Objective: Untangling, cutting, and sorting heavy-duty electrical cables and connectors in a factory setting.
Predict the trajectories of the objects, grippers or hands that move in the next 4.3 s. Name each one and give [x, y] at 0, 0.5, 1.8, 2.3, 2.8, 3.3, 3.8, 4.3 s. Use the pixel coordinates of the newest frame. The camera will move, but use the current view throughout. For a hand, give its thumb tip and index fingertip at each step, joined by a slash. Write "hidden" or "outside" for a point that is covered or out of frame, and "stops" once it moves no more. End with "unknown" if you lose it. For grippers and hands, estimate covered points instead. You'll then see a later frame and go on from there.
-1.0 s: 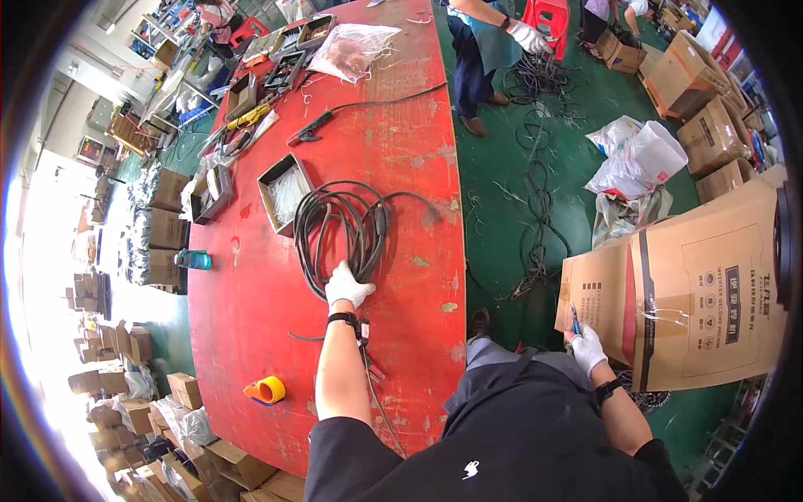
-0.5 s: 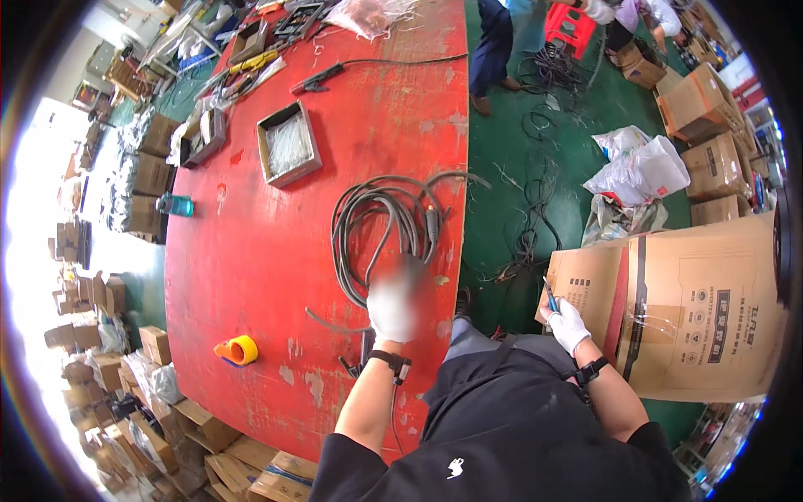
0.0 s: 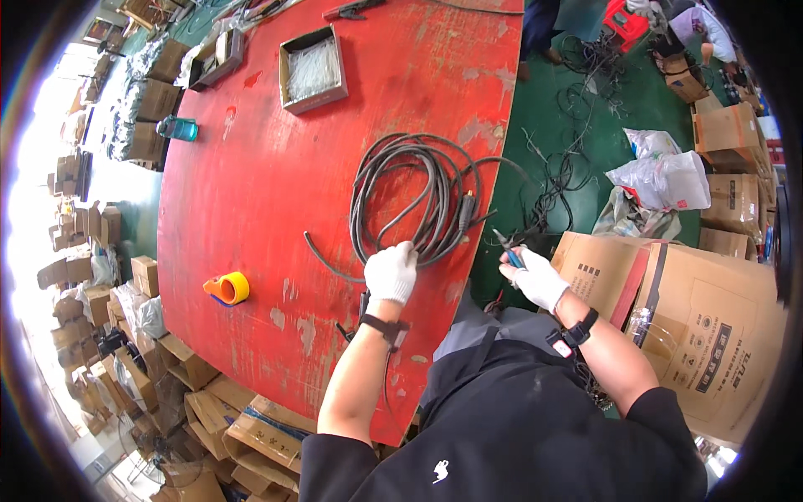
coiled black cable bundle: [412, 198] [411, 199] [412, 203] [412, 202] [412, 204] [407, 204] [524, 203] [684, 119]
blue-handled cutting pliers: [508, 250] [456, 256] [444, 258] [449, 259] [458, 237] [537, 273] [562, 329] [535, 394]
left hand: [417, 253]/[411, 251] [414, 247]/[408, 246] [427, 262]/[423, 258] [429, 263]/[425, 259] [431, 269]/[416, 247] [408, 265]/[404, 251] [495, 260]/[492, 246] [674, 123]/[670, 105]
right hand: [500, 268]/[503, 264] [451, 274]/[451, 272] [448, 277]/[447, 280] [443, 269]/[456, 270] [452, 250]/[463, 252] [530, 286]/[534, 289] [553, 331]/[553, 336] [533, 394]/[527, 398]

